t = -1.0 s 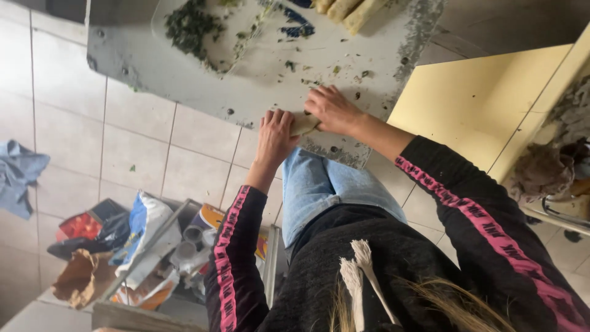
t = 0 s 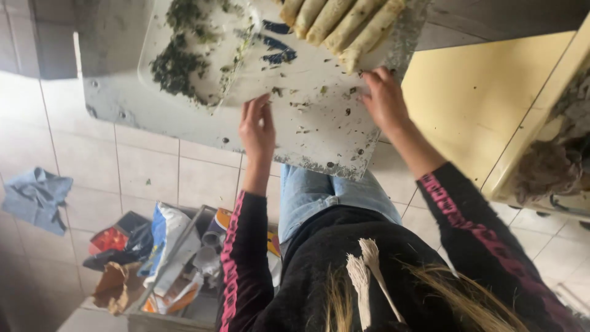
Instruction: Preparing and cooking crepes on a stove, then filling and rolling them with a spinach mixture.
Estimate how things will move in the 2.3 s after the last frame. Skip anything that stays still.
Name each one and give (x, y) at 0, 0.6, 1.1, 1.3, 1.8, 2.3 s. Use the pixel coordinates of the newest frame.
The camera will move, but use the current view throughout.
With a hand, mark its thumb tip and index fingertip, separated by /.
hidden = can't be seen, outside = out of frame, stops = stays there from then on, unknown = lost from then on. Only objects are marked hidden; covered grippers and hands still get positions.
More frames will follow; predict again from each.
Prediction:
crumpled brown rag: (546, 171) (546, 171) (546, 171) (546, 171) (540, 175) (517, 149)
left hand: (266, 106)/(267, 97) (278, 148)/(276, 143) (196, 106)/(179, 83) (301, 109)/(294, 68) (522, 197)/(537, 176) (522, 143)/(516, 145)
right hand: (361, 93)/(364, 75) (290, 139)/(289, 135) (253, 108)/(238, 97) (336, 125)/(342, 96) (555, 194)/(567, 187) (549, 188)/(581, 167)

